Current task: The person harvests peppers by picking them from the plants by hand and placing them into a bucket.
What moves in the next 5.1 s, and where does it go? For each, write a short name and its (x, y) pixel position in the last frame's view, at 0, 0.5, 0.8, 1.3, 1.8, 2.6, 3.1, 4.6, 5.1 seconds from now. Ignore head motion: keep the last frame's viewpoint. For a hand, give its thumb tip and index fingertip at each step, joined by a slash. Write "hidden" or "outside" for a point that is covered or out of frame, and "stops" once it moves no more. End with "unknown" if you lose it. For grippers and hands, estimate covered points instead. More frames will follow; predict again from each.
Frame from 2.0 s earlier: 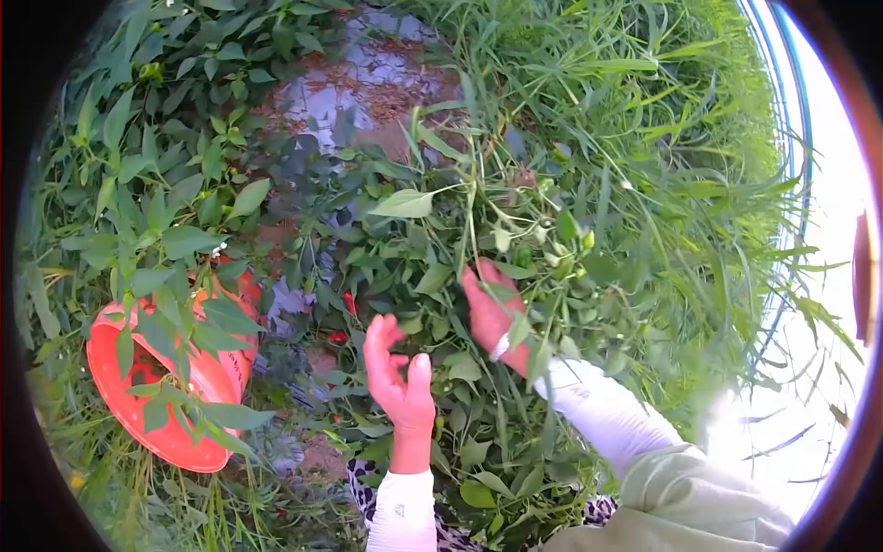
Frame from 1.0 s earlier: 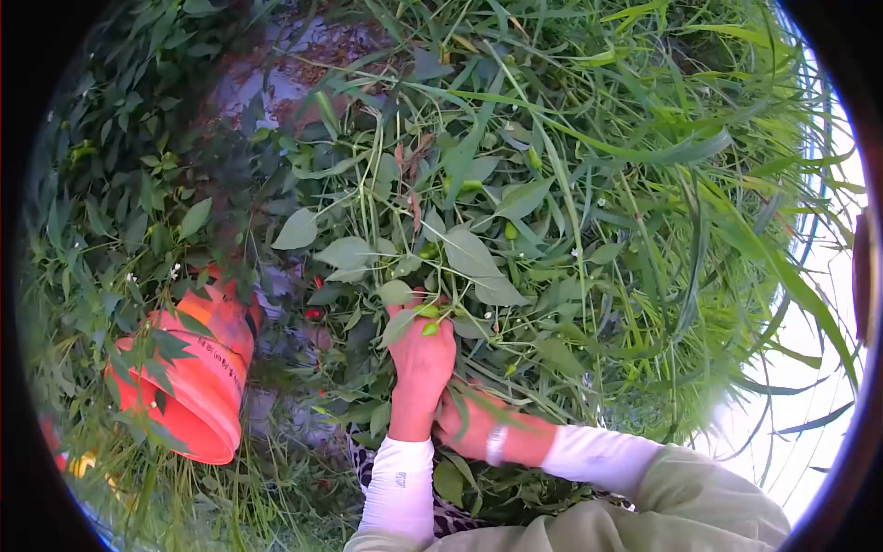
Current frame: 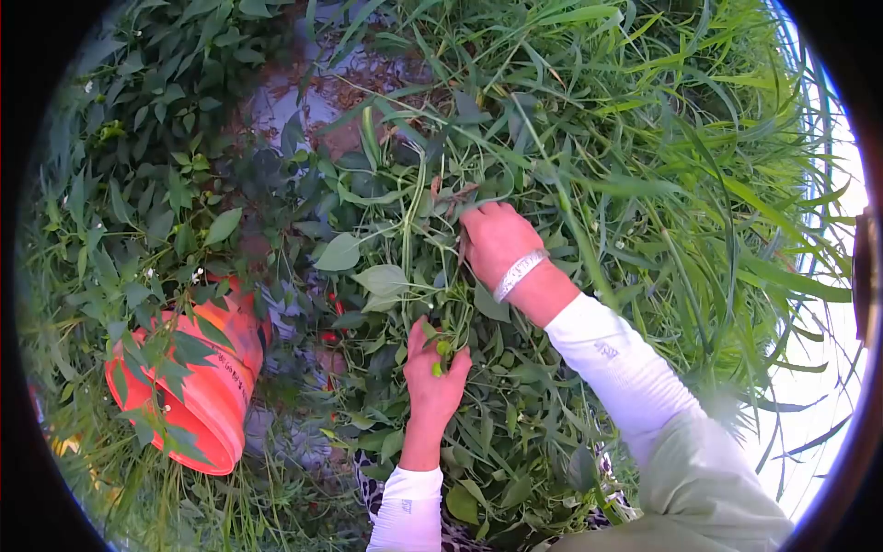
leafy pepper branch: (421, 283) (427, 294) (430, 295) (406, 295) (408, 285) (411, 303) (413, 301) (432, 292) (418, 314)
small green peppers: (440, 356) (434, 353) (417, 354) (437, 362) (442, 355) (385, 342) (394, 342) (487, 352) (461, 371)
green pepper: (499, 226) (499, 226) (499, 226) (446, 286) (454, 278) (416, 276) (416, 276) hidden hidden
left hand: (461, 352)/(454, 335) (455, 349)/(453, 344) (449, 348)/(447, 335) (456, 350)/(444, 330) (462, 352)/(453, 332) (429, 343)/(424, 319) (441, 345)/(433, 315) (463, 357)/(455, 338) (460, 360)/(453, 339)
right hand: (477, 241)/(473, 222) (506, 265)/(498, 257) (531, 250)/(514, 236) (447, 269)/(438, 263) (460, 285)/(453, 269) (481, 334)/(473, 323) (442, 286)/(445, 278) (476, 386)/(485, 359) (463, 392)/(469, 358)

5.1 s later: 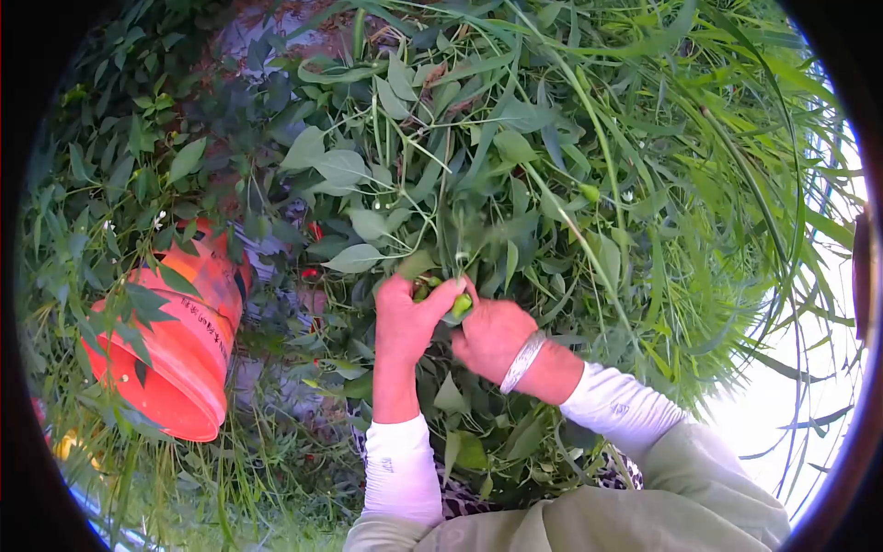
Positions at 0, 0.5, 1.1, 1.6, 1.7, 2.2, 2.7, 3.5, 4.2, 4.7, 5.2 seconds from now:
leafy pepper branch: (407, 235) (391, 226) (395, 222) (382, 215) (367, 178) hidden hidden hidden hidden hidden hidden
small green peppers: (459, 304) hidden hidden hidden hidden hidden hidden hidden (143, 467) hidden hidden
left hand: (459, 289)/(450, 264) (422, 262)/(419, 248) (419, 279)/(409, 265) (413, 278)/(403, 266) (379, 272)/(343, 241) (511, 119)/(495, 81) (478, 94)/(460, 77) (557, 293)/(551, 248) (331, 328)/(345, 313) (317, 333)/(337, 314) (308, 331)/(319, 303)
right hand: (462, 329)/(469, 287) (452, 431)/(423, 375) (565, 16)/(573, 16) (512, 113)/(514, 83) (492, 148)/(514, 99) (451, 195)/(449, 177) (611, 130)/(602, 108) (593, 230)/(586, 220) (152, 486)/(142, 444) (234, 83)/(248, 58) (313, 138)/(308, 139)

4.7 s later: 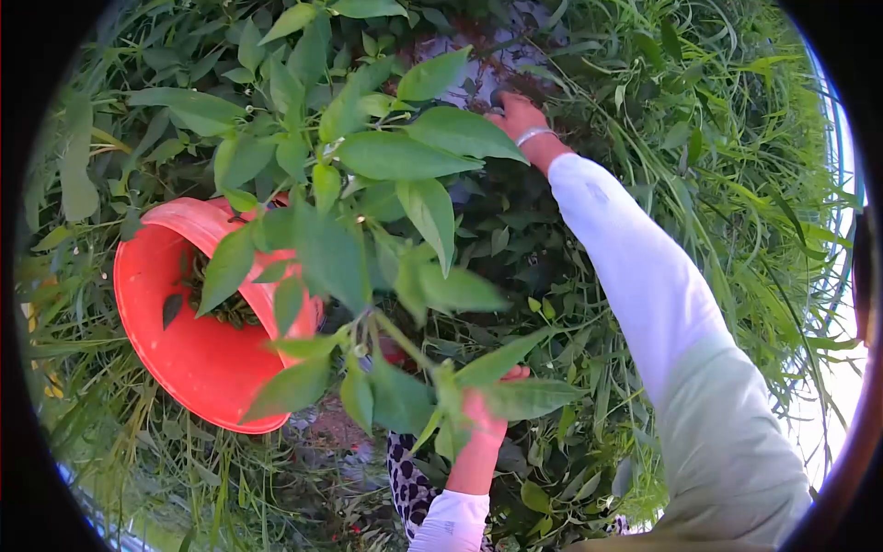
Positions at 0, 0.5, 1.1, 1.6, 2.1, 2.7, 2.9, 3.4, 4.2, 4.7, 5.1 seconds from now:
left hand: (479, 369)/(496, 359) (480, 366)/(490, 345) (499, 346)/(495, 325) (542, 264)/(530, 246) (542, 241)/(515, 231) (561, 357)/(544, 329) (482, 529)/(446, 492) outside outside outside outside
right hand: (482, 114)/(495, 99) (541, 214)/(530, 209) (570, 281)/(561, 272) (565, 276)/(552, 256) (596, 327)/(589, 304) (673, 462)/(669, 439) (690, 472)/(685, 458) (724, 442)/(719, 437) outside outside outside

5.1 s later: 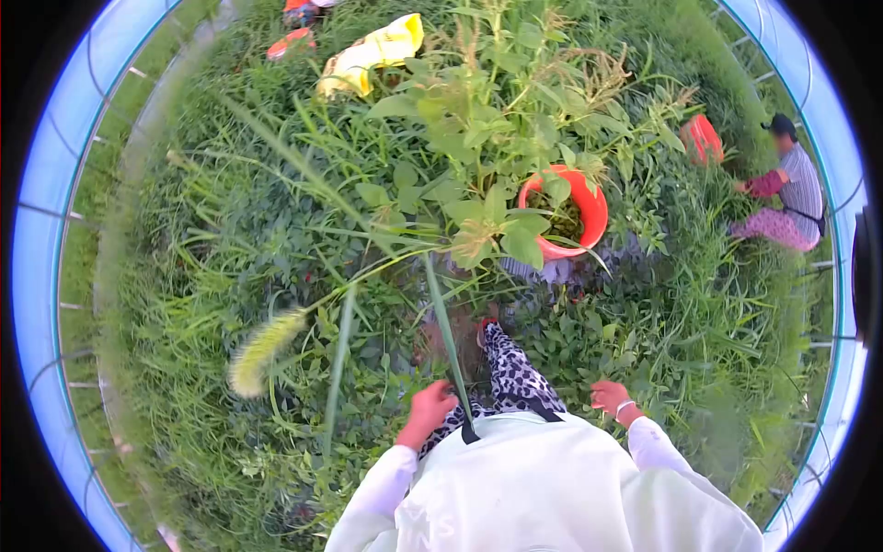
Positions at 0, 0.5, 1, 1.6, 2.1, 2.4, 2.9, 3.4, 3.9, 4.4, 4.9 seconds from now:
tall broadleaf weed: (490, 145) (490, 145) (429, 219) (416, 285) (396, 412) hidden hidden hidden hidden hidden hidden
left hand: (459, 401)/(450, 388) (589, 201)/(595, 175) (400, 276)/(398, 278) (409, 313)/(404, 315) (437, 358)/(430, 358) (390, 343)/(392, 344) (394, 232)/(396, 226) (450, 214)/(452, 216) (398, 242)/(403, 243) (390, 231)/(393, 229) (420, 231)/(422, 239)
right hand: (596, 396)/(591, 389) (615, 396)/(610, 391) (608, 367)/(604, 365) (642, 296)/(637, 295) (602, 260)/(598, 260) (548, 240)/(546, 242) (413, 223)/(414, 225) (552, 192)/(554, 189) (330, 225)/(317, 223) (403, 178)/(400, 171) (416, 234)/(413, 228)

